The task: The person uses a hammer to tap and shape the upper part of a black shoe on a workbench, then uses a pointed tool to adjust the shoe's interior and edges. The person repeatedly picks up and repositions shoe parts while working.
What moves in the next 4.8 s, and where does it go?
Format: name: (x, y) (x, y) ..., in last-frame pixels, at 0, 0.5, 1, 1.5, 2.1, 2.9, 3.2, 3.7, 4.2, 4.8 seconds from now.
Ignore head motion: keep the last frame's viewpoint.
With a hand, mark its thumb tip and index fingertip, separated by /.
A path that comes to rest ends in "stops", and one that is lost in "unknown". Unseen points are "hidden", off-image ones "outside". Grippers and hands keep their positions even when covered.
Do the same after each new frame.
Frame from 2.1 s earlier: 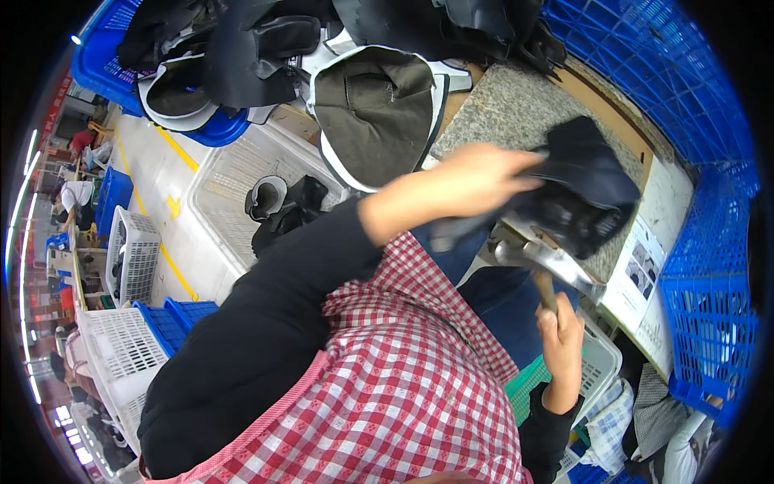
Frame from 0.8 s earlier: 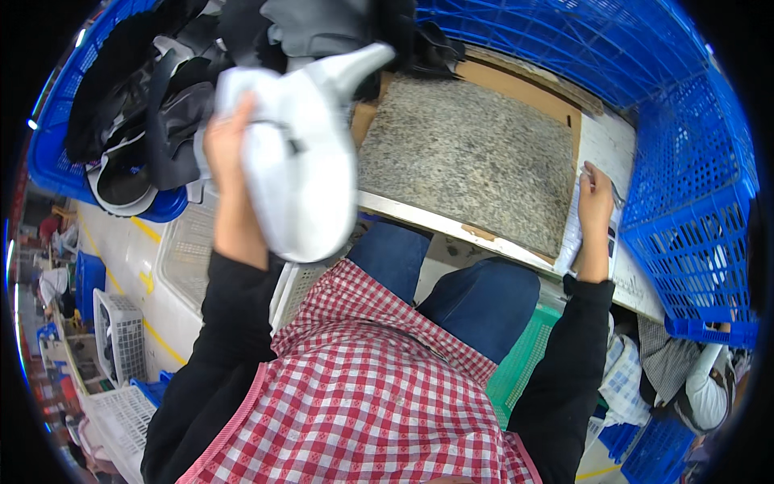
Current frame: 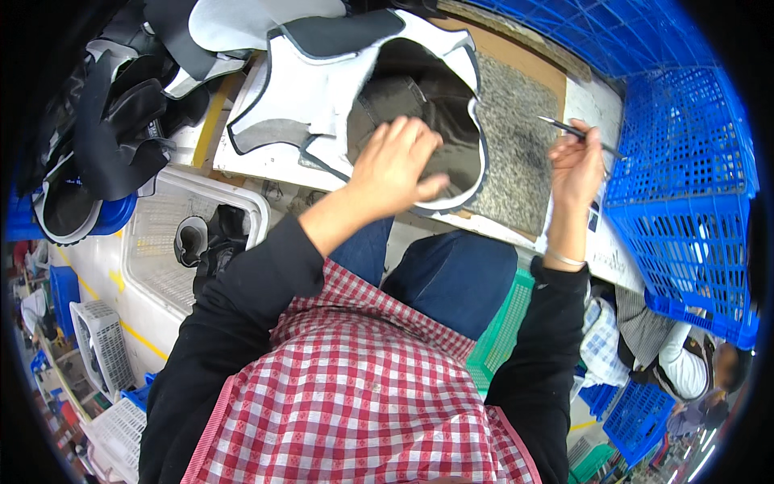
black pointed pen tool: (580, 136) (532, 184) (509, 156) (636, 187) (518, 204) (599, 183) (623, 177) (575, 231) (535, 195) (526, 189)
white-lined shoe upper: (375, 103) (386, 99) (394, 146) (599, 118) (600, 134) stops
white-lined shoe upper: hidden hidden (237, 28) (241, 28) (386, 64) (398, 63) (541, 101) (496, 102) stops
left hand: (438, 180)/(435, 145) (447, 132)/(443, 120) (418, 235)/(422, 216) (231, 54)/(198, 43) (421, 114)/(415, 122) (256, 30)/(266, 24) (291, 52)/(306, 40) (474, 145)/(486, 116) (487, 155)/(491, 110) (483, 150)/(487, 112)
right hand: (596, 132)/(571, 121) (500, 160)/(501, 162) (480, 129)/(487, 126) (646, 163)/(657, 160) (495, 168)/(477, 158) (472, 73)/(485, 74) (609, 137)/(616, 147) (573, 183)/(545, 163) (500, 162)/(509, 172) (495, 161)/(503, 178)

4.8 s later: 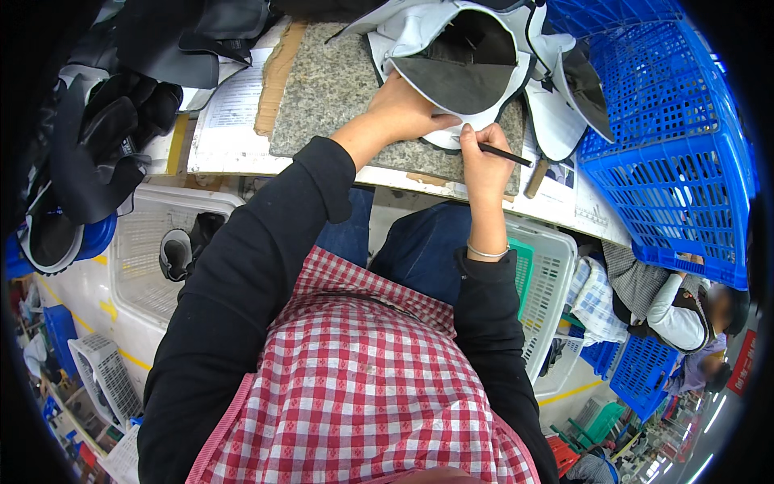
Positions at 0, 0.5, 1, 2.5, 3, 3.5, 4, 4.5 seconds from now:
black pointed pen tool: (498, 152) (516, 181) (508, 186) (455, 128) (451, 128) (443, 165) hidden hidden
white-lined shoe upper: (457, 67) (486, 62) (445, 45) stops
black shoe upper: (327, 8) (327, 8) outside (393, 51) (397, 52) (379, 58) (336, 151) (570, 48)
left hand: (451, 120)/(451, 84) (451, 127)/(468, 93) (314, 7)/outside (411, 76)/(416, 64) (409, 73)/(412, 59) (380, 90)/(375, 73) (369, 435)/(412, 426) (204, 7)/outside
right hand: (463, 129)/(474, 145) (496, 153)/(495, 163) (488, 154)/(481, 158) (413, 107)/(427, 118) (407, 112)/(422, 125) (436, 135)/(408, 118) (452, 112)/(438, 96) (657, 62)/(638, 50)

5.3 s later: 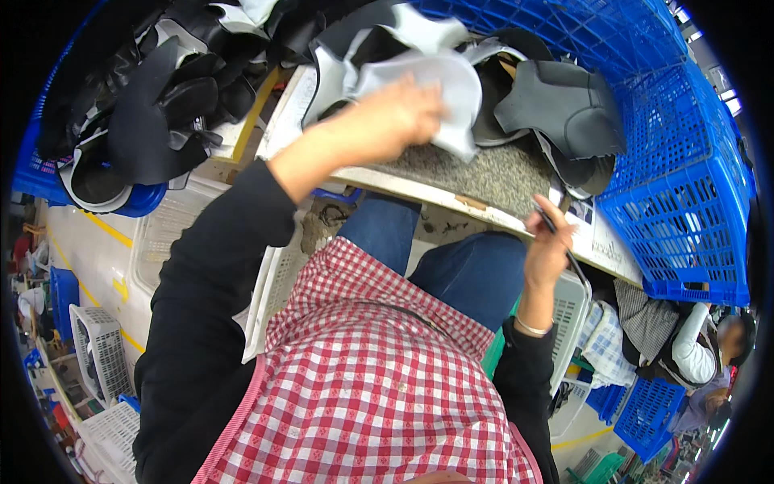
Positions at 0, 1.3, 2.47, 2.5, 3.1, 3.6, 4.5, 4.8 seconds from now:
black pointed pen tool: (558, 238) (489, 159) (546, 199) (546, 199) (542, 209) (530, 185) (466, 219) (534, 217)
white-lined shoe upper: (399, 79) (405, 95) (618, 73) (609, 81) stops
white-lined shoe upper: hidden hidden outside outside outside hidden (462, 89) (454, 98)
left hand: (414, 128)/(439, 120) (432, 168)/(450, 129) (573, 82)/(597, 45) (548, 83)/(576, 47) unknown
right hand: (570, 222)/(539, 198) (452, 150)/(461, 158) (537, 165)/(521, 163) (537, 166)/(521, 163) (528, 177)/(516, 181) (519, 151)/(502, 148) (453, 182)/(459, 178) (510, 184)/(496, 183)

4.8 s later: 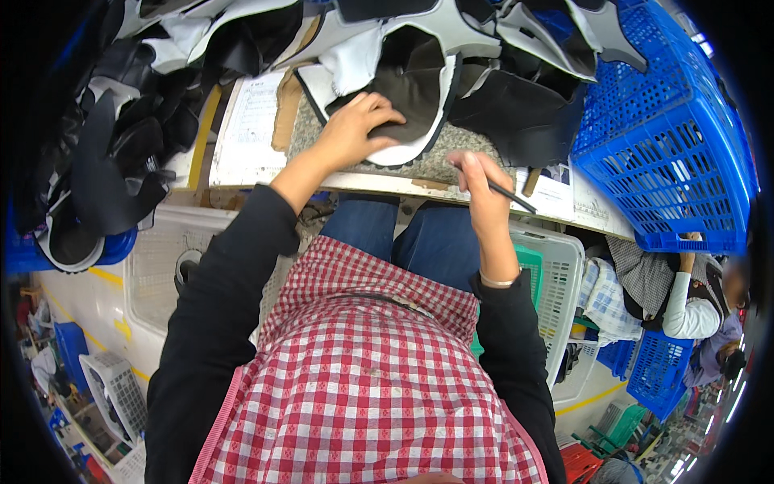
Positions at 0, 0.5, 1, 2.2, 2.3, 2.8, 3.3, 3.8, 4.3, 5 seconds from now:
black pointed pen tool: (498, 189) (455, 152) (451, 151) (477, 185) (468, 186) (438, 132) (439, 130) (435, 131) (488, 166) (415, 145)
white-lined shoe upper: (393, 79) (389, 83) (386, 85) (393, 70) (408, 63) (452, 57) stops
black shoe upper: hidden hidden hidden hidden hidden hidden hidden hidden (344, 93) (360, 106)
black shoe upper with white lining: hidden hidden hidden outside outside outside outside (229, 12) stops
left hand: (390, 143)/(401, 118) (395, 123)/(406, 108) (399, 125)/(405, 107) (366, 16)/outside outside outside (204, 23)/outside unknown
right hand: (466, 158)/(451, 160) (414, 136)/(428, 145) (410, 139)/(426, 151) (446, 153)/(429, 154) (439, 165)/(425, 158) (412, 107)/(419, 96) (413, 106)/(421, 101) (416, 109)/(418, 101) (448, 139)/(431, 154) (373, 137)/(391, 143)

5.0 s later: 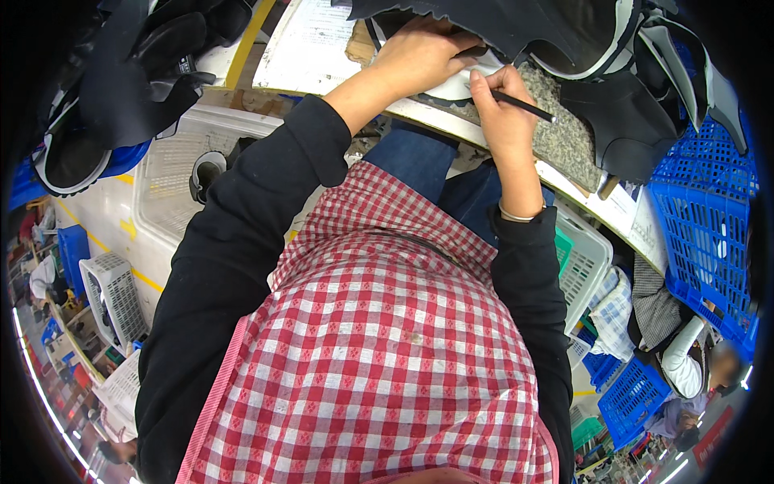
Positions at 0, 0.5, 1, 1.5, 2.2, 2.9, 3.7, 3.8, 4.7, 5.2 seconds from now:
black pointed pen tool: (514, 103) (557, 140) (594, 220) (684, 157) (645, 223) (529, 94) (560, 125) (554, 133) (618, 252) (608, 260)
black shoe upper: (453, 36) (453, 23) outside (658, 64) (657, 85) stops
black shoe upper with white lining: outside outside outside outside hidden (407, 26) (443, 4) (443, 4) (670, 73) (712, 110)
left hand: (470, 61)/(479, 42) (465, 86)/(489, 56) unknown
right hand: (468, 76)/(486, 90) (513, 101)/(520, 122) (577, 177)/(569, 180) (694, 121)/(699, 106) (671, 173)/(667, 134) (482, 71)/(495, 87) (508, 85)/(513, 102) (511, 94)/(515, 109) (608, 213)/(603, 218) (601, 229)/(589, 227)

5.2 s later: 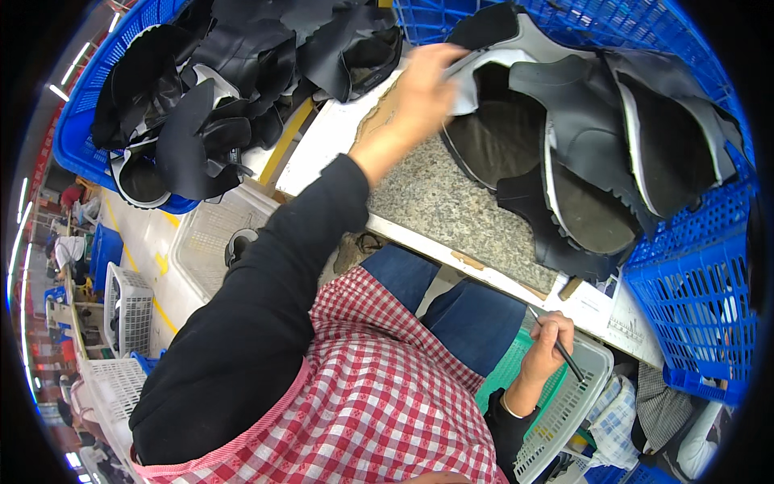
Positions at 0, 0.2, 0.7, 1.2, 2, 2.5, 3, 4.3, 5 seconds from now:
black pointed pen tool: (560, 347) (554, 337) (508, 326) (504, 314) (488, 231) (494, 227) (482, 214) (507, 253) (515, 246)
black shoe upper with white lining: (254, 54) (254, 54) (304, 16) (382, 129) (395, 139) (401, 158) (400, 178) (371, 79) (361, 106)
left hand: (455, 80)/(458, 54) (338, 84)/(322, 82) (329, 25)/(318, 34) (355, 186)/(367, 167) (402, 175)/(400, 167) (440, 190)/(431, 172) (439, 187)/(429, 177) (340, 63)/(323, 51) (223, 164)/(210, 165)
right hand: (549, 320)/(541, 320) (540, 312)/(533, 314) (479, 299)/(478, 304) (474, 284)/(474, 287) (460, 215)/(468, 211) (454, 210)/(468, 219) (443, 198)/(458, 210) (477, 236)/(485, 244) (487, 227)/(495, 239)

